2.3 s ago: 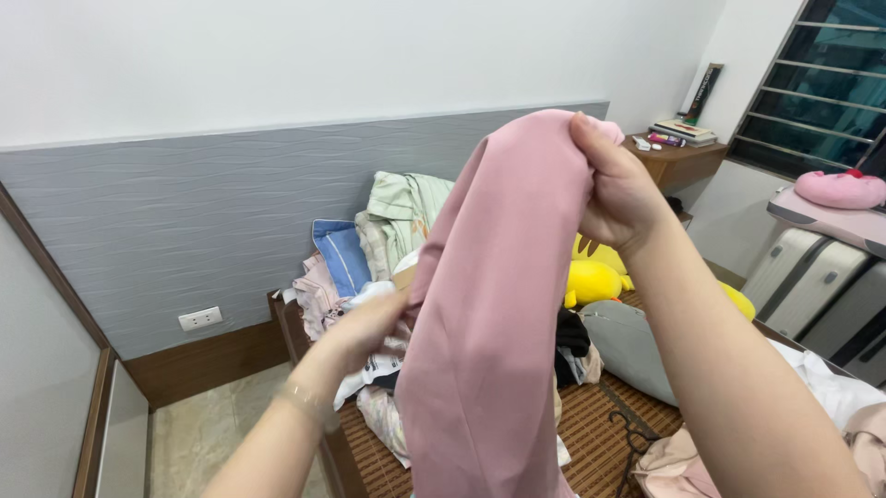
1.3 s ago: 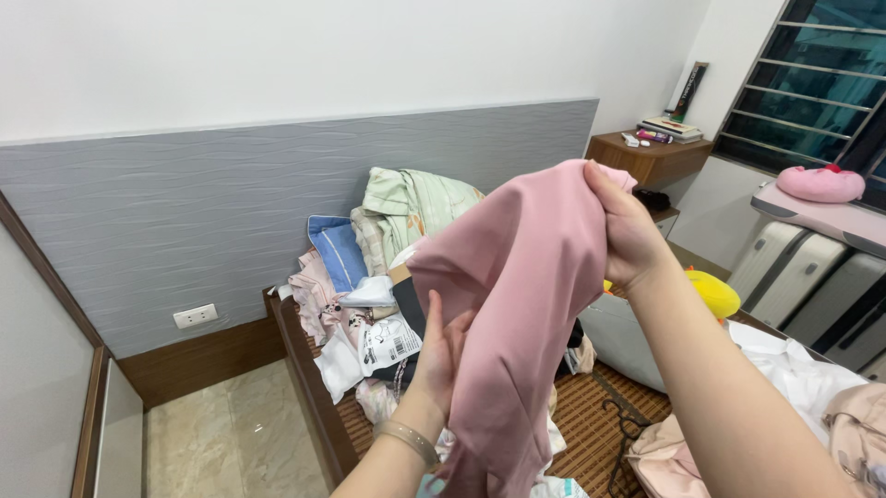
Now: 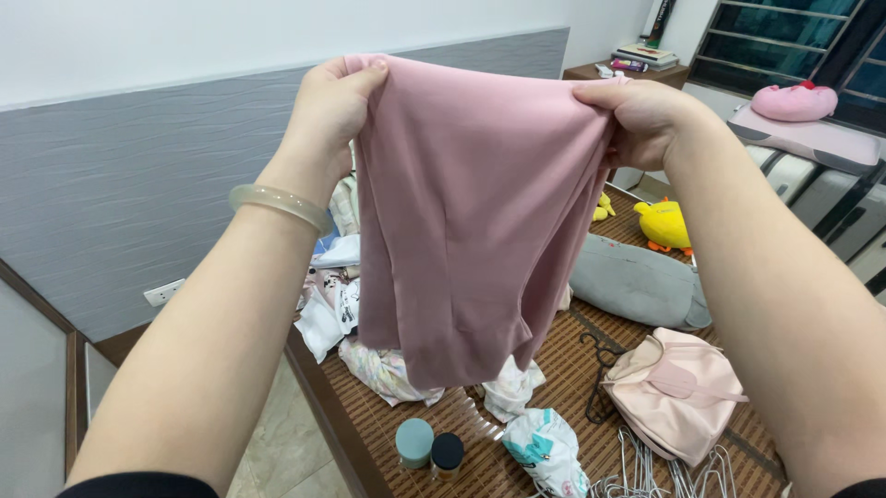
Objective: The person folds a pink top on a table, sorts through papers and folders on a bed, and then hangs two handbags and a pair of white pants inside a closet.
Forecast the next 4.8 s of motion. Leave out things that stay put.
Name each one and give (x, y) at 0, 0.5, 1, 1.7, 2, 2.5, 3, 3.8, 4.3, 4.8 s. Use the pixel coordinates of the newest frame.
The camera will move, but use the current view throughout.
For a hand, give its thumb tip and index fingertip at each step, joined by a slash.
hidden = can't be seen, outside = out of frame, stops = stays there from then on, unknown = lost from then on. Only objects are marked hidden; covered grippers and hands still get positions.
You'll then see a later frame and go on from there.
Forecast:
pink top: (473, 214) (460, 245) (466, 237) (478, 249) (464, 241) (457, 261) (460, 242) (459, 229) (482, 295) (592, 470)
left hand: (378, 62)/(388, 71) (375, 71)/(331, 30) (371, 143)/(367, 127) (386, 116)/(378, 105) (382, 96)/(373, 98) (401, 87)/(405, 95) (383, 100)/(385, 104) (355, 97)/(359, 79) (380, 121)/(388, 103) (498, 284)/(510, 251)
right hand: (572, 87)/(557, 101) (564, 103)/(566, 111) (583, 110)/(578, 95) (592, 103)/(599, 93) (581, 110)/(587, 107) (554, 94)/(556, 107) (570, 113)/(561, 108) (568, 107)/(563, 103) (626, 170)/(622, 158) outside/(876, 324)

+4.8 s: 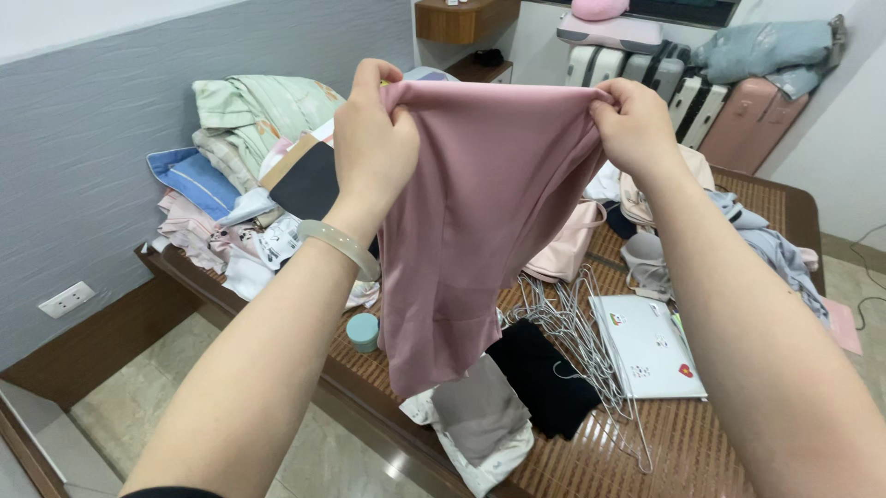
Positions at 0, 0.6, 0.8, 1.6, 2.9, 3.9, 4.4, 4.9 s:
pink top: (473, 214) (666, 278) (742, 299) outside (697, 448) (667, 455) (654, 455) (654, 459)
left hand: (392, 103)/(393, 80) (659, 173)/(673, 142) (733, 221)/(747, 186) outside outside (638, 491)/(610, 463) (648, 473)/(632, 457) (651, 478)/(640, 467)
right hand: (594, 103)/(592, 98) (796, 152)/(773, 147) (846, 158)/(821, 155) outside (599, 472)/(582, 456) (718, 434)/(710, 393) (713, 407)/(707, 390) (741, 423)/(750, 419)

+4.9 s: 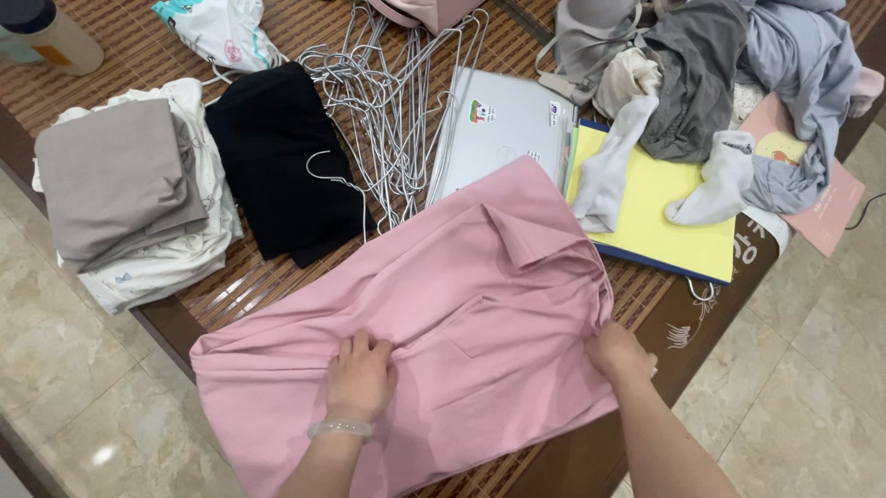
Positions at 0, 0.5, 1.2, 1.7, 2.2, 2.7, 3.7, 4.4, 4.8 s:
pink top: (429, 346) (453, 399) (450, 390) (453, 379) (461, 384) (452, 387) (467, 423) stops
left hand: (391, 370)/(389, 352) (411, 412)/(410, 390) (393, 354)/(391, 328) (404, 328)/(399, 315) (391, 295)/(390, 289) (366, 316)/(352, 292) (385, 399)/(387, 378) (305, 415)/(302, 403) (301, 406)/(293, 398)
right hand: (584, 334)/(604, 333) (621, 402)/(644, 386) (582, 336)/(612, 297) (587, 304)/(580, 274) (570, 251)/(567, 244) (576, 272)/(569, 251) (605, 332)/(595, 316) (644, 374)/(637, 361) (610, 351)/(610, 350)

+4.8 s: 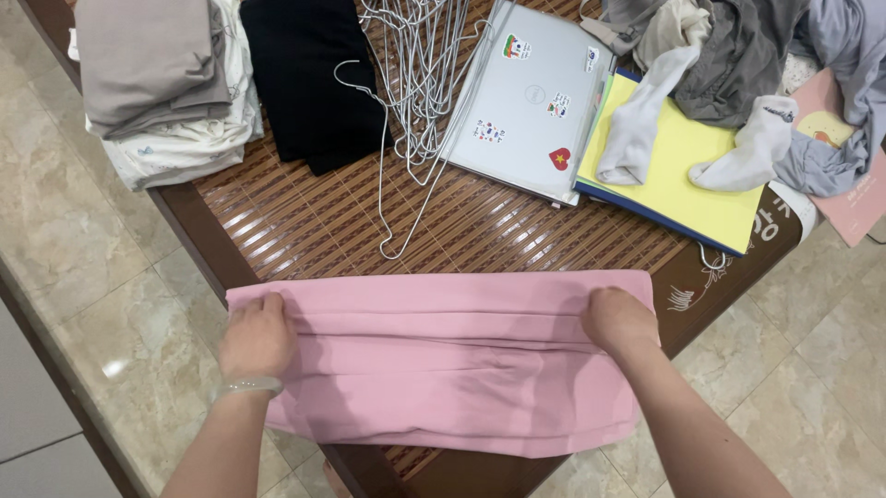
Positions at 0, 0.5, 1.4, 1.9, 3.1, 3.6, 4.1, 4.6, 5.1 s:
pink top: (440, 360) (441, 364) (507, 350) (502, 347) (503, 360) (487, 362) (488, 368) (533, 373) (535, 369)
left hand: (286, 316)/(280, 308) (281, 320)/(224, 322) (369, 317)/(358, 297) (426, 389)/(408, 340) (368, 357)/(352, 353) (351, 339)/(333, 340) (367, 361)/(347, 322) (511, 397)/(506, 360) (467, 363)/(454, 331)
right hand: (597, 310)/(598, 311) (497, 343)/(465, 309) (435, 340)/(436, 316) (426, 308)/(441, 297) (430, 329)/(430, 294) (454, 328)/(458, 290) (460, 335)/(465, 313) (508, 284)/(480, 299) (516, 324)/(509, 317)

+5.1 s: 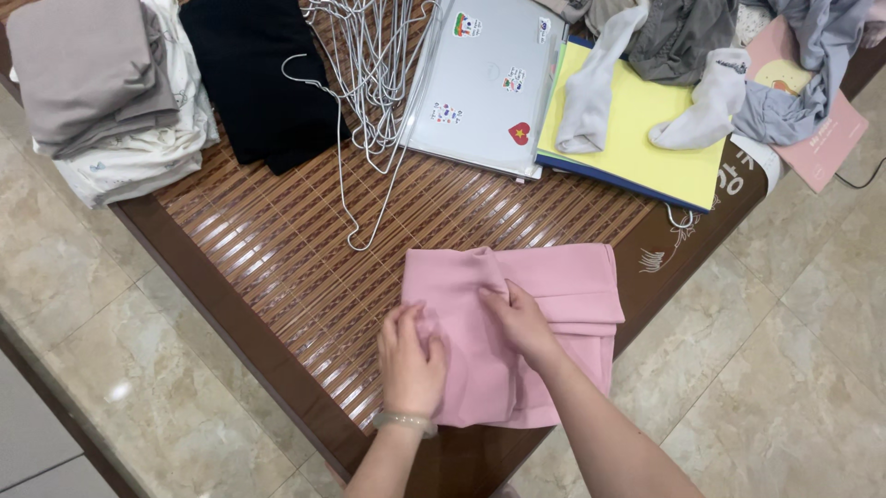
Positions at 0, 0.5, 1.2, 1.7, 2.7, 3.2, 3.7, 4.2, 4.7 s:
pink top: (505, 338) (507, 340) (448, 337) (454, 331) (429, 335) (395, 294) (284, 269) (125, 106) (191, 54)
left hand: (436, 337)/(421, 306) (496, 385)/(452, 306) (434, 310)/(425, 284) (456, 355)/(430, 321) (324, 378)/(358, 357) (343, 300)/(347, 287) (207, 273)/(219, 252) (20, 152)/(75, 158) (145, 117)/(154, 118)
right hand: (484, 295)/(479, 290) (490, 317)/(484, 284) (475, 311)/(472, 289) (500, 303)/(543, 267) (490, 283)/(499, 286) (466, 295)/(435, 300) (371, 249)/(379, 237) (216, 19)/(248, 24) outside

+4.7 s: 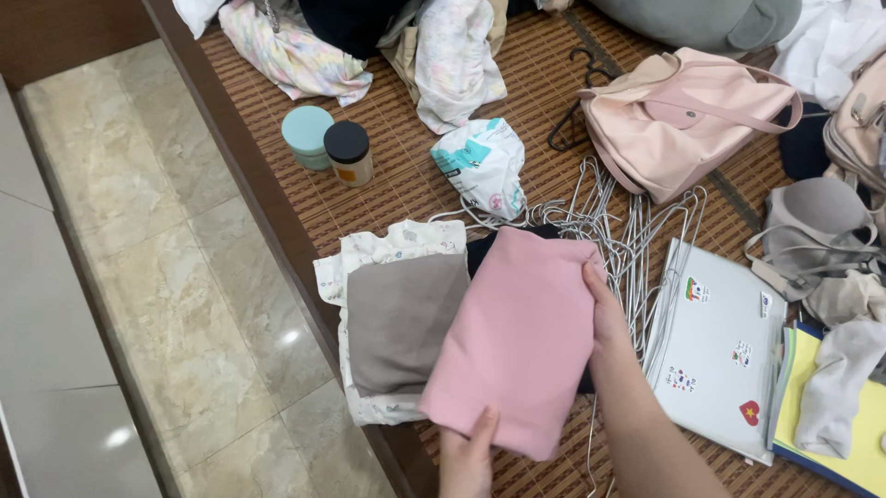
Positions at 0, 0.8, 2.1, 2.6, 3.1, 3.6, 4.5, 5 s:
pink top: (515, 339) (536, 329) (540, 332) (534, 328) (526, 322) (526, 327) (523, 317) (549, 349)
bunch of silver wire hangers: (626, 256) (626, 256) (626, 291) (621, 291) (629, 285) (638, 287) (642, 281) (642, 281)
left hand: (487, 403)/(468, 381) (559, 418)/(559, 436) (565, 385)/(556, 287) (557, 382)/(549, 286) (546, 377)/(545, 284) (549, 379)/(545, 286) (509, 325)/(466, 311) (518, 320)/(486, 310)
right hand: (585, 266)/(570, 258) (549, 246)/(556, 238) (593, 354)/(583, 333) (562, 334)/(560, 329) (582, 329)/(570, 334) (607, 338)/(611, 325) (541, 279)/(547, 277) (578, 318)/(579, 303)

